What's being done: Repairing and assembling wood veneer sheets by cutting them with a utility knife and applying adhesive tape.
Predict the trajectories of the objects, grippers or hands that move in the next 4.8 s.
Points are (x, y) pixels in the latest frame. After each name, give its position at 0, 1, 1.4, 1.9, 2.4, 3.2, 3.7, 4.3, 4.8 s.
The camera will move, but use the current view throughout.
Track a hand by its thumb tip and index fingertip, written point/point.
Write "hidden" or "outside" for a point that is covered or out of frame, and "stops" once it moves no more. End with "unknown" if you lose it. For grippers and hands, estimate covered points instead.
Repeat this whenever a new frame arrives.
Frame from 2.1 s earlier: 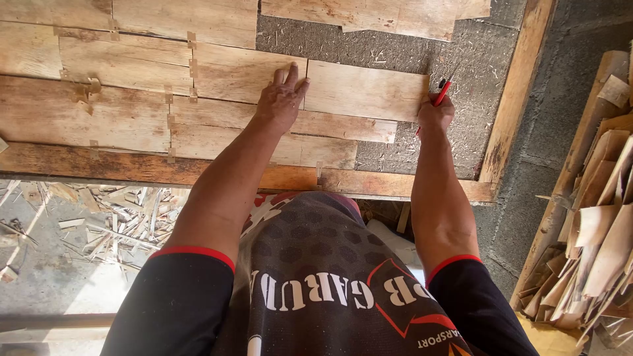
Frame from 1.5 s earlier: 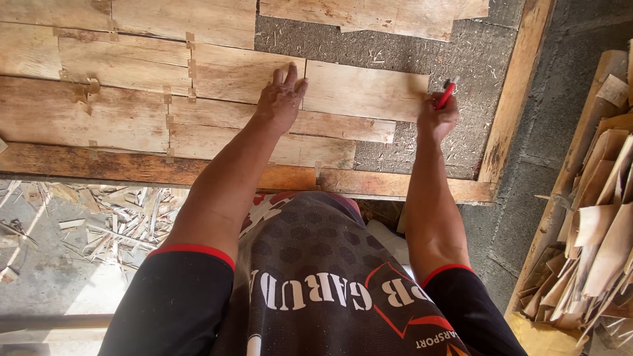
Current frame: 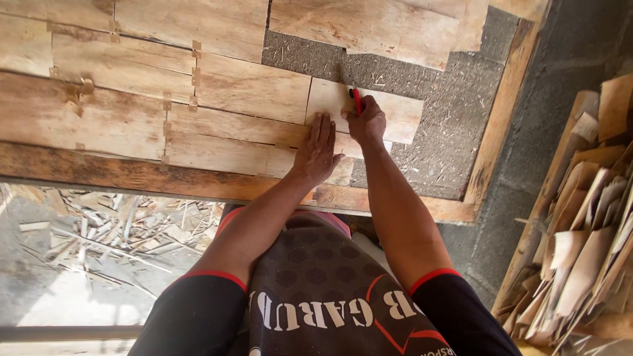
red utility knife: (357, 100) (334, 100) (332, 98) (362, 106) (412, 116) (387, 101) (384, 103) (448, 122) (391, 126)
left hand: (344, 155)/(331, 121) (352, 147)/(334, 112) (348, 145)/(333, 111) (348, 145)/(331, 111) (350, 147)/(334, 112) (356, 149)/(348, 109) (361, 150)/(350, 106) stops
right hand: (342, 113)/(358, 108) (342, 102)/(345, 96) (350, 103)/(346, 95) (381, 113)/(370, 102) (428, 122)/(421, 115) (409, 109)/(391, 96) (399, 109)/(397, 101) (467, 132)/(460, 121) (408, 135)/(403, 125)

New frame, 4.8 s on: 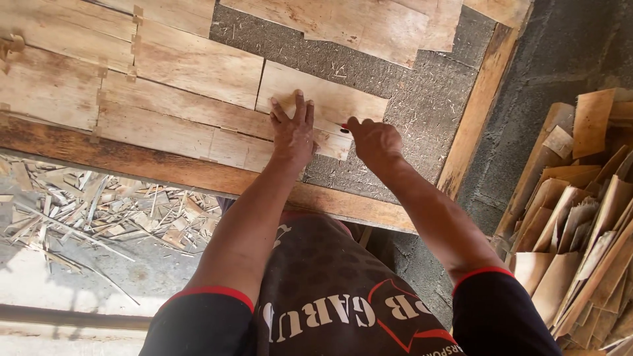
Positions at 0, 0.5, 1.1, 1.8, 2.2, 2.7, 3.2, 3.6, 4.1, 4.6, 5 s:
red utility knife: (346, 127) (339, 127) (402, 146) (393, 140) (380, 129) stops
left hand: (316, 147)/(309, 98) (316, 146)/(309, 99) (312, 142)/(312, 100) (308, 139)/(294, 104) (253, 124)/(257, 95) (251, 125)/(259, 100) (246, 126)/(256, 102) (237, 120)/(254, 101) (236, 113)/(256, 102) stops
right hand: (362, 137)/(360, 127) (353, 134)/(353, 127) (418, 156)/(413, 146) (378, 142)/(385, 140) (368, 133)/(377, 127) (367, 128)/(375, 124) (367, 132)/(372, 133) stops

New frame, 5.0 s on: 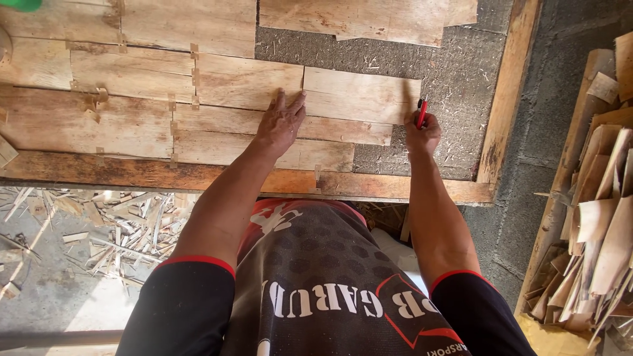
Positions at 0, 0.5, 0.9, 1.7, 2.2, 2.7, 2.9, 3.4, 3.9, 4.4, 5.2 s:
red utility knife: (421, 113) (396, 110) (358, 100) (353, 104) stops
green cup with sponge: (21, 4) (21, 4) (21, 4) (21, 4) (21, 4) (21, 4) (21, 4) (21, 4) (21, 4) (21, 4) outside
left hand: (291, 119)/(304, 103) (289, 119)/(304, 103) (290, 120)/(302, 102) (285, 122)/(289, 96) (282, 120)/(291, 100) (280, 119)/(288, 98) (281, 113)/(288, 101) (281, 120)/(294, 100) (283, 121)/(294, 105) (255, 126)/(261, 105) outside
right hand: (407, 117)/(413, 117) (391, 111)/(393, 114) (354, 102)/(364, 99) (320, 108)/(313, 87) (315, 105)/(310, 87) (315, 107)/(308, 87) (318, 109)/(308, 88) (315, 113)/(304, 91) (306, 134)/(306, 110) (313, 176)/(312, 160) (275, 184)/(279, 169)

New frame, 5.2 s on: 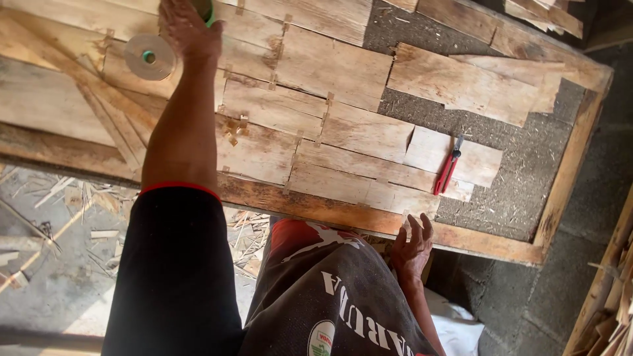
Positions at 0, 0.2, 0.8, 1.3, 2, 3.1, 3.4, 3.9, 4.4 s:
green cup with sponge: (200, 10) (194, 6) (335, 54) (364, 76) (358, 76) stops
short strip of brown tape: hidden hidden hidden hidden (234, 142) (310, 164) (316, 164) (320, 143) (334, 116)
left hand: (222, 21)/outside (214, 23)/outside (337, 65)/(325, 8) (365, 95)/(366, 41) (231, 148)/(231, 139) (305, 162)/(306, 162) (313, 164)/(314, 164) (319, 145)/(317, 137) (333, 113)/(330, 114)
right hand: (402, 229)/(410, 217) (403, 236)/(411, 225) (403, 229)/(410, 217) (406, 234)/(414, 222) (392, 213)/(396, 201) (317, 158)/(307, 161) (320, 161)/(316, 161) (326, 147)/(325, 139) (340, 117)/(341, 117)

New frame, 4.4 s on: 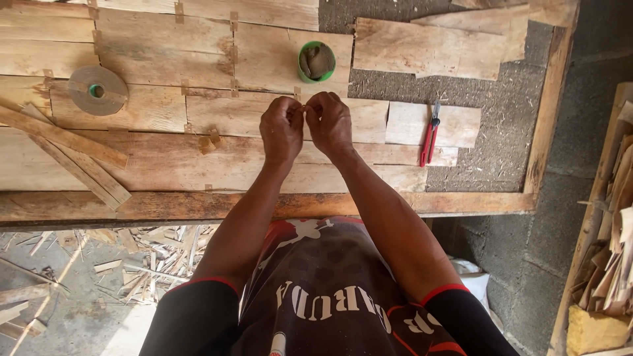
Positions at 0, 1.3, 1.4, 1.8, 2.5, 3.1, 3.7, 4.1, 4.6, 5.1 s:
short strip of brown tape: (304, 108) (324, 73) (325, 74) (332, 69) (326, 71) (315, 65) (313, 67) (339, 129) (390, 181) (410, 202)
left hand: (301, 105)/(299, 106) (322, 67)/(300, 65) (323, 67)/(300, 65) (317, 65)/(295, 61) (317, 68)/(309, 52) (311, 63)/(297, 46) (308, 66)/(293, 55) (335, 126)/(325, 112) (372, 177)/(371, 168) (385, 172)/(390, 143)
right hand: (310, 107)/(311, 108) (326, 71)/(339, 63) (327, 73)/(342, 65) (339, 71)/(352, 60) (332, 70)/(341, 53) (318, 66)/(336, 58) (334, 61)/(338, 64) (348, 125)/(343, 129) (397, 181)/(395, 184) (415, 201)/(411, 203)

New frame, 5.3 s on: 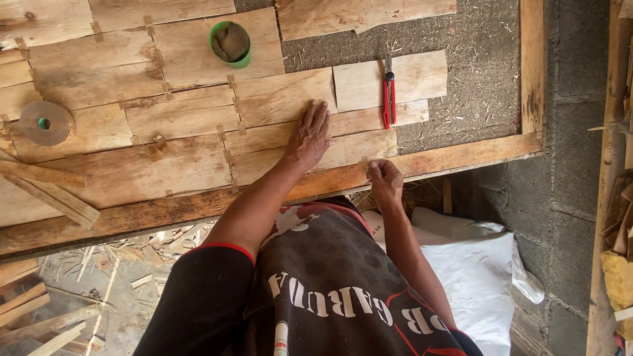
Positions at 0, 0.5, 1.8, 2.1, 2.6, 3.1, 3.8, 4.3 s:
short strip of brown tape: (368, 163) (357, 134) (337, 113) stops
left hand: (334, 142)/(329, 109) (311, 127)/(329, 116) (322, 129)/(330, 109) (322, 130)/(332, 113) (322, 132)/(330, 114) (323, 132)/(330, 113) (319, 134)/(330, 102) (318, 132)/(332, 98)
right hand: (372, 162)/(370, 166) (361, 132)/(359, 136) (341, 110)/(343, 116) (342, 110)/(344, 116) (343, 112)/(344, 117) (357, 134)/(346, 107) (355, 134)/(335, 111) (351, 141)/(330, 111)

